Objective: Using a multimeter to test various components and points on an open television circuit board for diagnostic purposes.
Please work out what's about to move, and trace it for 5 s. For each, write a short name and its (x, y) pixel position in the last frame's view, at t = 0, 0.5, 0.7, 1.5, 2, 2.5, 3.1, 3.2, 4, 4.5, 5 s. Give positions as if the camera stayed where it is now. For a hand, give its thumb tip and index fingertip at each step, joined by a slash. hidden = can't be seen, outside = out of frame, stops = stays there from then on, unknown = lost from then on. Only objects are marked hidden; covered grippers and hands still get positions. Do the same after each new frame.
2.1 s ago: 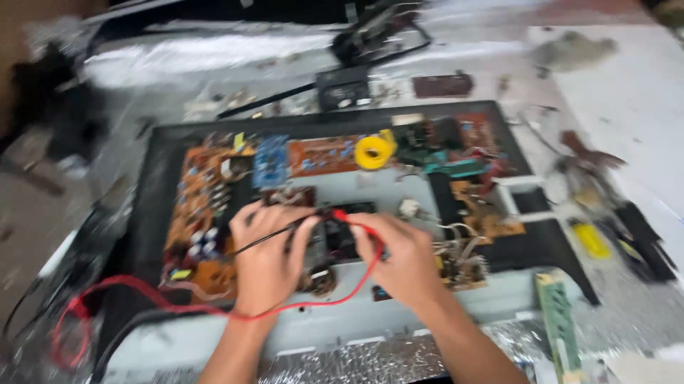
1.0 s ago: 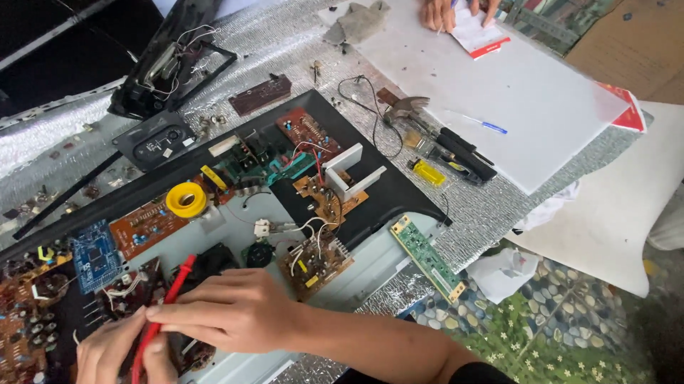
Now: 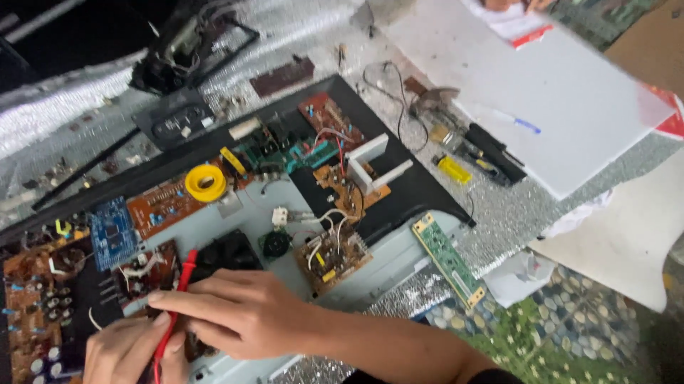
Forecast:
red multimeter probe with lead: (180, 290) (181, 293) (183, 295) (182, 297) (183, 296) (184, 291) (184, 293) (184, 294) (177, 323) (185, 314) (186, 315)
black multimeter probe with lead: hidden hidden hidden hidden outside outside outside outside outside (89, 383) (115, 352)
left hand: (180, 333)/(162, 321) (179, 335)/(168, 324) (182, 338)/(171, 327) (189, 334)/(173, 321) (189, 331)/(173, 317) (189, 328)/(175, 317) (191, 328)/(176, 320) (189, 329)/(176, 320) (136, 382)/(144, 352) (88, 365)/(108, 338) (119, 338)/(130, 324)
right hand: (190, 317)/(159, 298) (192, 328)/(154, 300) (190, 329)/(154, 302) (191, 330)/(156, 295) (191, 332)/(158, 295) (190, 334)/(159, 295) (189, 337)/(158, 297) (189, 337)/(157, 297) (174, 337)/(145, 328) (183, 315)/(163, 314) (185, 318)/(167, 316)

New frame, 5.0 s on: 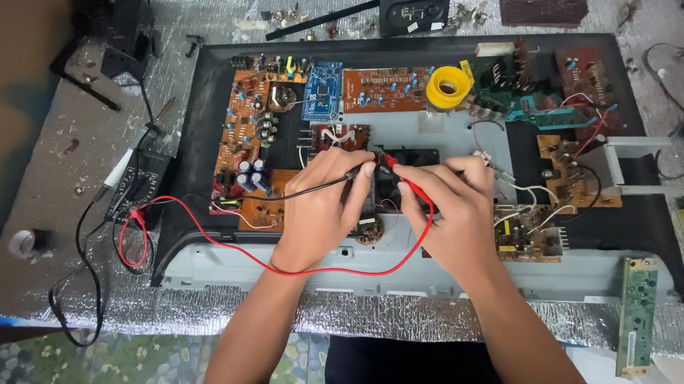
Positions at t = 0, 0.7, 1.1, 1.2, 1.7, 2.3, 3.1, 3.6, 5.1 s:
red multimeter probe with lead: (407, 179) (415, 183) (430, 182) (431, 181) (416, 189) stops
left hand: (371, 161)/(379, 156) (373, 168)/(378, 162) (367, 164)/(366, 160) (368, 161)/(364, 159) (373, 173)/(377, 164) (375, 167)/(383, 167) stops
right hand: (403, 181)/(394, 169) (411, 190)/(407, 173) (420, 189)/(423, 173) (421, 188)/(424, 172) (409, 196)/(415, 178) (418, 189)/(408, 179) stops

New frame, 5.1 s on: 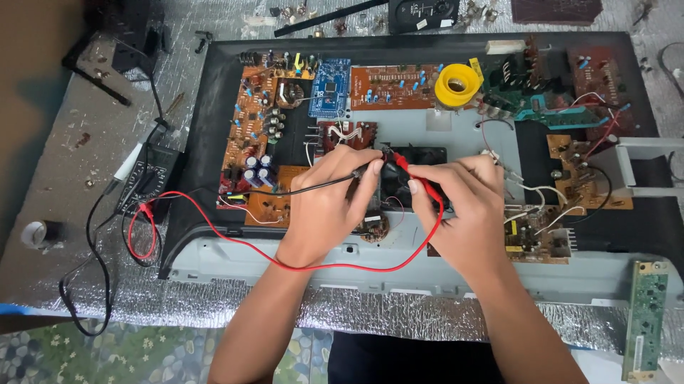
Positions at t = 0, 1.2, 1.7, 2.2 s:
red multimeter probe with lead: (417, 176) (413, 179) (387, 188) outside
black multimeter probe with lead: (366, 169) (364, 169) (359, 227) outside
left hand: (376, 157)/(386, 156) (379, 159)/(384, 156) (371, 218)/(372, 202) outside
right hand: (416, 176)/(408, 170) (411, 176)/(405, 169) (385, 206)/(397, 171) (384, 222)/(388, 191)

